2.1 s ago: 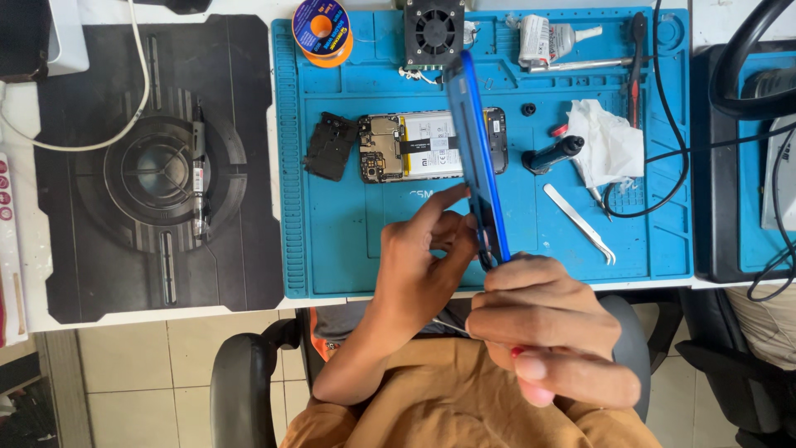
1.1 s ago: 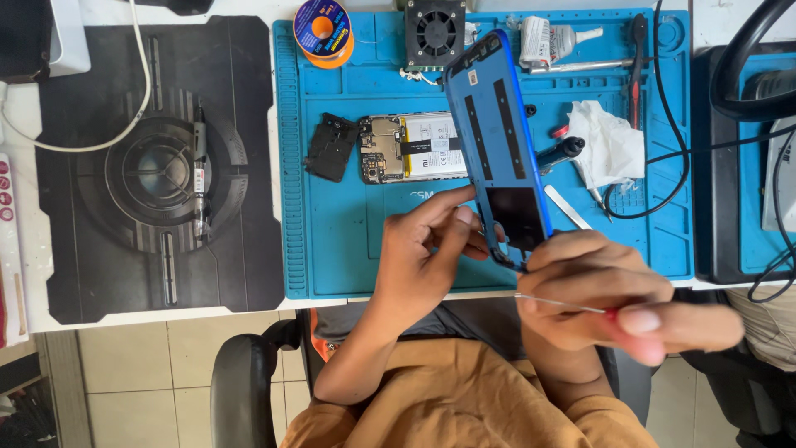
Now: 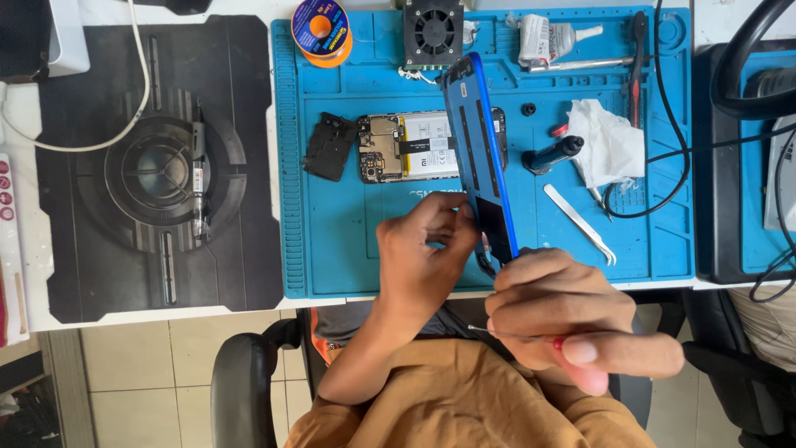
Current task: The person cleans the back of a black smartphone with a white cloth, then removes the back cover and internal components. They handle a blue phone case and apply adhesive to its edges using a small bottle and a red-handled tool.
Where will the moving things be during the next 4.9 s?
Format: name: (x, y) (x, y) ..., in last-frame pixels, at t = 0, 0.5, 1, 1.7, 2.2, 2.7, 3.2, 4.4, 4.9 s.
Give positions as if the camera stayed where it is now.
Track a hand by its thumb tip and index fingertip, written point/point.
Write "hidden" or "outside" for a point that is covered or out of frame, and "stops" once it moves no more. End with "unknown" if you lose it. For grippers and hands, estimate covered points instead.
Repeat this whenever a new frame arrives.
blue phone back cover: (480, 162) (485, 154) (482, 191) (407, 227) (431, 268) (439, 273) (438, 272) (409, 234) (405, 180)
red-handled needle tool: (560, 346) (596, 320) (715, 271) (600, 235) (528, 220) (519, 228) (515, 232) (528, 229) (547, 244)
left hand: (470, 208)/(470, 199) (475, 223)/(471, 197) (384, 225)/(455, 151) (419, 237)/(420, 193) (444, 267)/(446, 220) (455, 272)/(458, 229) (451, 276)/(455, 229) (421, 228)/(420, 207) (409, 185)/(391, 149)
right hand: (606, 381)/(590, 328) (647, 359)/(624, 300) (778, 267)/(743, 236) (618, 251)/(628, 223) (531, 213)/(544, 213) (533, 205)/(536, 212) (534, 215)/(524, 215) (527, 224)/(545, 223) (538, 253)/(556, 236)

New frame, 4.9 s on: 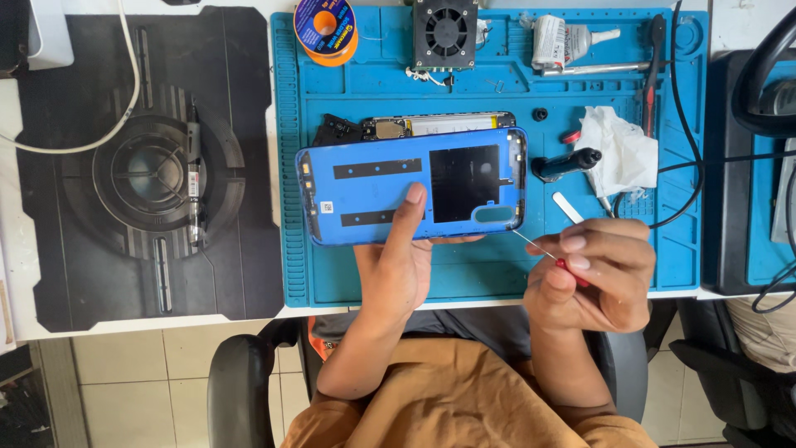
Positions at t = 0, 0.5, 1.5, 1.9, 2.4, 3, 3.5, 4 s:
blue phone back cover: (410, 187) (409, 186) (440, 241) (448, 257) (450, 260) hidden hidden hidden
red-handled needle tool: (560, 263) (572, 248) (508, 226) hidden hidden hidden hidden hidden
left hand: (414, 193)/(395, 153) (417, 198)/(398, 158) (449, 229)/(458, 203) (444, 260)/(467, 219) (455, 256)/(474, 221) unknown
right hand: (550, 273)/(568, 254) (567, 261)/(592, 243) (513, 214)/(523, 219) (512, 218)/(520, 222) (499, 226)/(515, 223) stops

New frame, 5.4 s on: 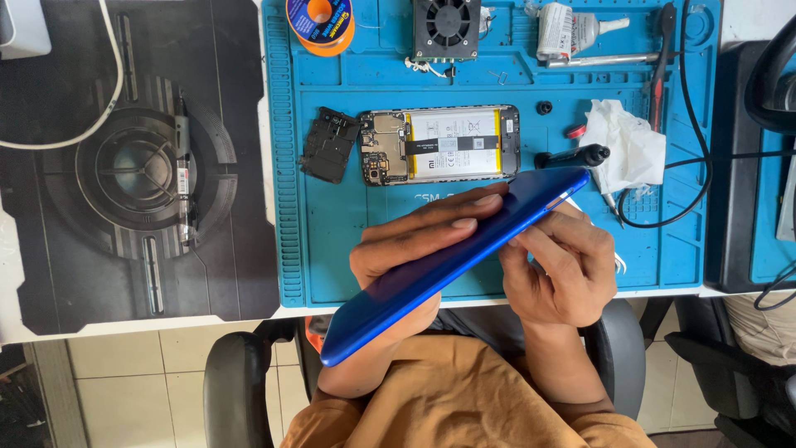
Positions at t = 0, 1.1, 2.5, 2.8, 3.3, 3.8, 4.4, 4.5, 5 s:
blue phone back cover: (453, 265) (452, 263) (417, 219) (421, 231) (444, 266) (444, 266) (444, 266) stops
red-handled needle tool: hidden hidden (573, 247) (514, 250) (514, 242) hidden hidden hidden (516, 234)
left hand: (455, 262)/(476, 225) (448, 260)/(473, 220) (421, 235)/(420, 224) (435, 243)/(439, 207) (451, 259)/(466, 228) unknown
right hand: (500, 221)/(519, 223) (504, 221)/(522, 222) (585, 253)/(593, 239) (523, 263)/(539, 251) (509, 251)/(528, 242) (495, 245)/(519, 234) (493, 239)/(517, 232) (491, 242)/(516, 232) (509, 243)/(530, 232)

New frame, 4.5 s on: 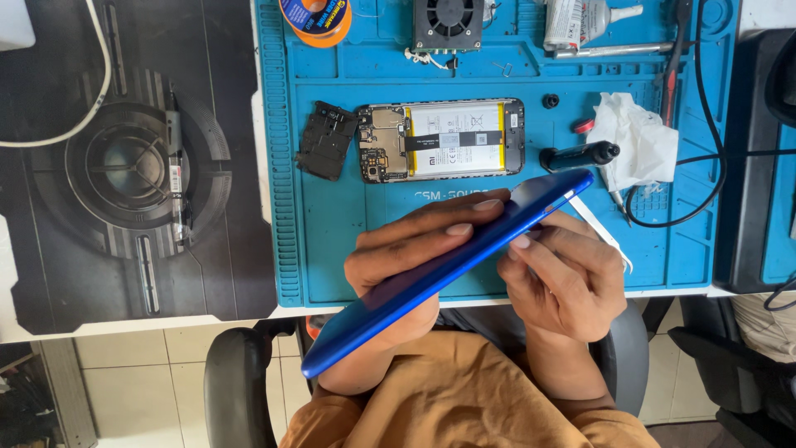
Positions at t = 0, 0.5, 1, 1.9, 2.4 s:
blue phone back cover: (445, 271) (445, 264) (440, 255) (445, 261) (445, 261)
red-handled needle tool: hidden (522, 236) (506, 241) hidden hidden
left hand: (450, 263)/(471, 229) (457, 254)/(471, 224) stops
right hand: (495, 243)/(522, 233) (514, 245)/(537, 233) (506, 244)/(525, 239) (490, 238)/(508, 238) (491, 238)/(511, 238)

